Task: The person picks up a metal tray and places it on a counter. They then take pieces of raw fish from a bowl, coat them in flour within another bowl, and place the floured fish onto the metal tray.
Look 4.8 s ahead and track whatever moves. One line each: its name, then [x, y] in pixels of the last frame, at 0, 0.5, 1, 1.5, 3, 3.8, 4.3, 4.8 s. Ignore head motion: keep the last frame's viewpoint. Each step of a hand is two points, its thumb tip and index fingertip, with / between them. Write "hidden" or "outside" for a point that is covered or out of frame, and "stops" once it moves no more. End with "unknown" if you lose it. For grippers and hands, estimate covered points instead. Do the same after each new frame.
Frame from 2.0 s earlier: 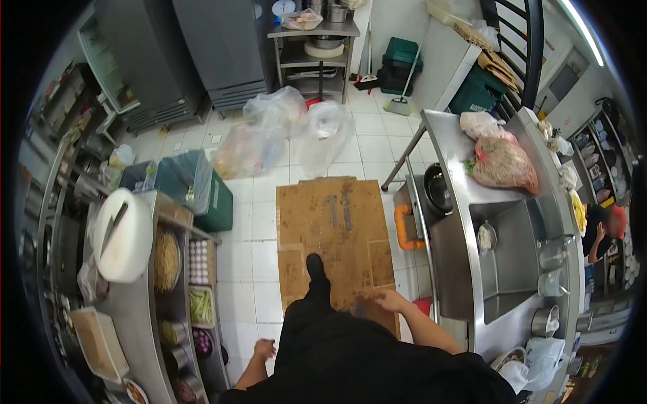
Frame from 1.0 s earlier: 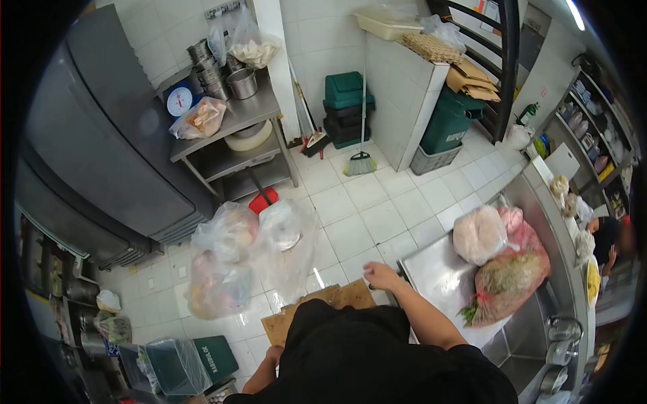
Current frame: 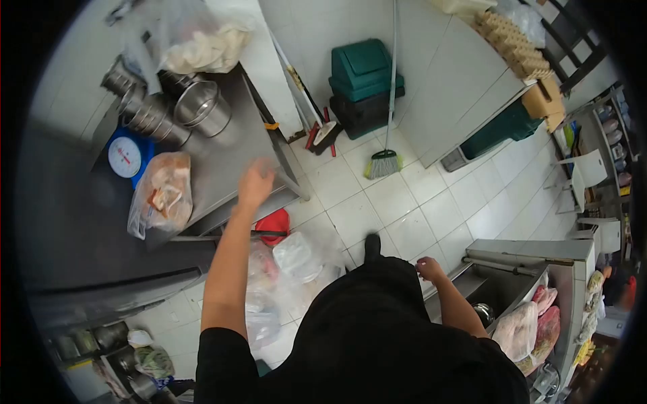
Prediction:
rectangular metal tray: hidden [303, 101] [284, 120] [286, 110] hidden outside outside outside
left hand: [271, 167]/[265, 158] [282, 123]/[274, 109] [275, 131]/[264, 117] [278, 130]/[269, 115] outside outside outside/[398, 403] outside
right hand: [417, 262]/[417, 261] [319, 181]/[320, 182] [269, 156]/[271, 154] [272, 155]/[274, 160] [355, 263]/[350, 259] [261, 383]/[261, 383] outside outside

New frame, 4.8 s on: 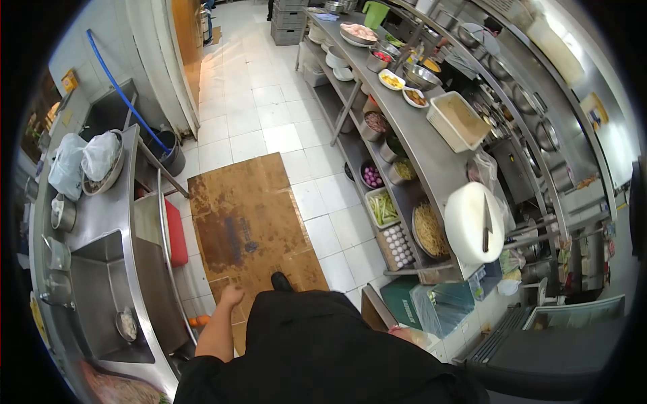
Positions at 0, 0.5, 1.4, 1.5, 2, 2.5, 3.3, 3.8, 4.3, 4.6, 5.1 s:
rectangular metal tray: [377, 309] [340, 223] [271, 55] [277, 48] [302, 15] [331, 12] [355, 26] stops
left hand: [245, 288]/[240, 286] [228, 202]/[224, 203] [237, 62]/[241, 65] [243, 54]/[246, 55] [281, 14]/[283, 14] [314, 7]/[316, 8] [318, 6]/[320, 11] [282, 10]/[281, 14] [239, 25]/[239, 26] [250, 23]/[249, 26] [244, 15]/[240, 18]
right hand: [403, 324]/[402, 324] [358, 214]/[356, 215] [304, 40]/[304, 41] [310, 33]/[309, 35] [359, 33]/[359, 40] [361, 34]/[360, 38] [315, 22]/[314, 26] [313, 7]/[315, 8] [286, 1]/[288, 2] outside outside

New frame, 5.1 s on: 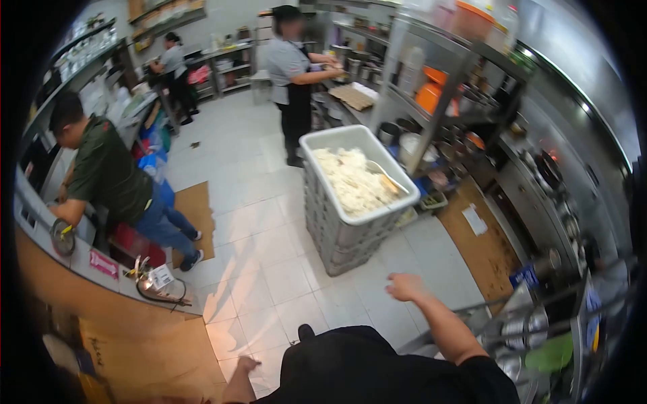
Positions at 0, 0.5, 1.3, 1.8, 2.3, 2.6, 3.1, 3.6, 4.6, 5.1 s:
rectangular metal tray: outside outside outside outside outside outside outside [517, 401] [519, 395] [519, 395]
steel bowl of flour: [416, 150] [416, 150] [430, 153] [485, 250] outside outside outside outside outside outside
left hand: [264, 360]/[256, 364] [293, 276]/[290, 281] [307, 270]/[302, 273] [284, 305]/[277, 306] [371, 313]/[373, 313] outside outside [506, 402]/[504, 393] outside unknown
right hand: [389, 287]/[390, 277] [435, 162]/[433, 168] [442, 149]/[441, 151] [494, 269]/[492, 269] outside outside outside outside unknown

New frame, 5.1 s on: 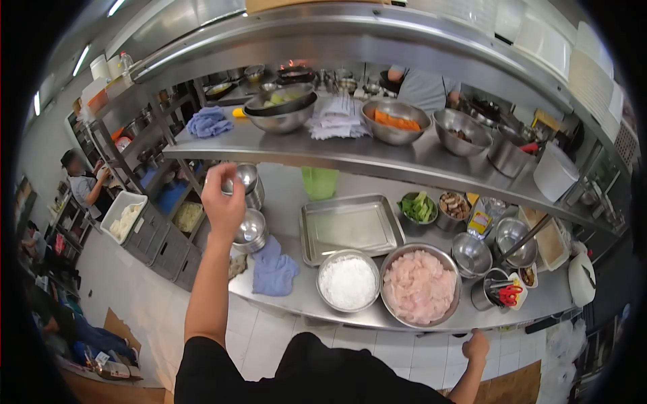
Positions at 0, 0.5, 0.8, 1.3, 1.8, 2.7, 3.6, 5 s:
raw fish slice: hidden hidden [429, 276] [342, 280] [342, 275] [345, 267] stops
left hand: [236, 176]/[233, 165] [248, 121]/[242, 123] [252, 122]/[246, 120] [252, 123]/[244, 120] [251, 122]/[244, 119] [249, 125]/[241, 128] stops
right hand: [470, 331]/[475, 328] [409, 294]/[416, 272] [426, 275]/[428, 270] [352, 286]/[348, 274] [348, 284]/[336, 267] [351, 273]/[346, 257] stops

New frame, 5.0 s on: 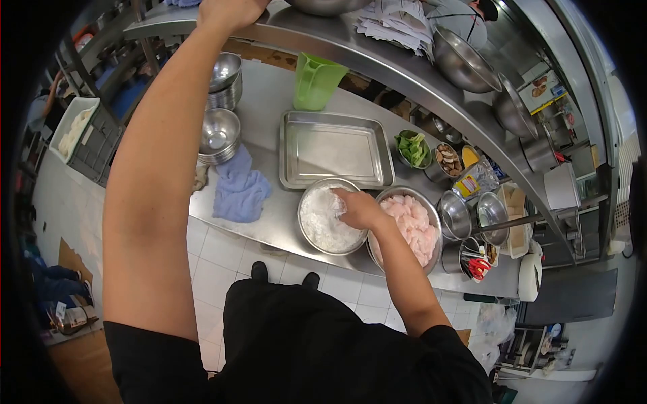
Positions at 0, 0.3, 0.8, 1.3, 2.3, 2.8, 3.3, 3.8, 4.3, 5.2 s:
raw fish slice: [338, 205] [336, 205] [328, 212] [333, 212] [333, 208] [330, 203] [377, 157] [357, 159] stops
raw fish slice: hidden hidden hidden hidden hidden hidden hidden hidden [402, 217] [348, 207]
right hand: [344, 214]/[335, 192] [341, 212]/[338, 193] [333, 219]/[322, 196] [339, 223]/[331, 195] [338, 219]/[333, 197] [328, 212]/[330, 190] [381, 146]/[376, 141] [387, 140]/[388, 136] [400, 215]/[405, 190] [350, 207]/[357, 187]

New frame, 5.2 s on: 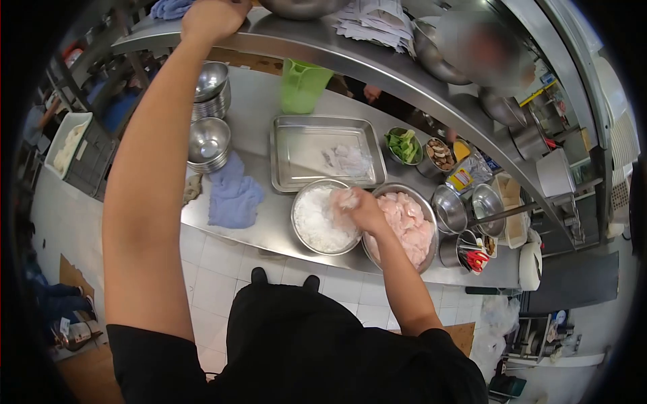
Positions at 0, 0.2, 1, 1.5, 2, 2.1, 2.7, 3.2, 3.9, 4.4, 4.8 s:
raw fish slice: [341, 207] [318, 212] [322, 213] [319, 213] [322, 212] [320, 215] [323, 213] [321, 209] [327, 201] [322, 211] [325, 209]
right hand: [343, 207]/[349, 187] [323, 228]/[317, 199] [329, 226]/[315, 205] [326, 221]/[317, 196] [336, 224]/[316, 197] [330, 232]/[309, 204] [332, 218]/[320, 200] [331, 211]/[317, 195] [333, 208]/[325, 188] [336, 215]/[319, 193] [343, 211]/[327, 193]

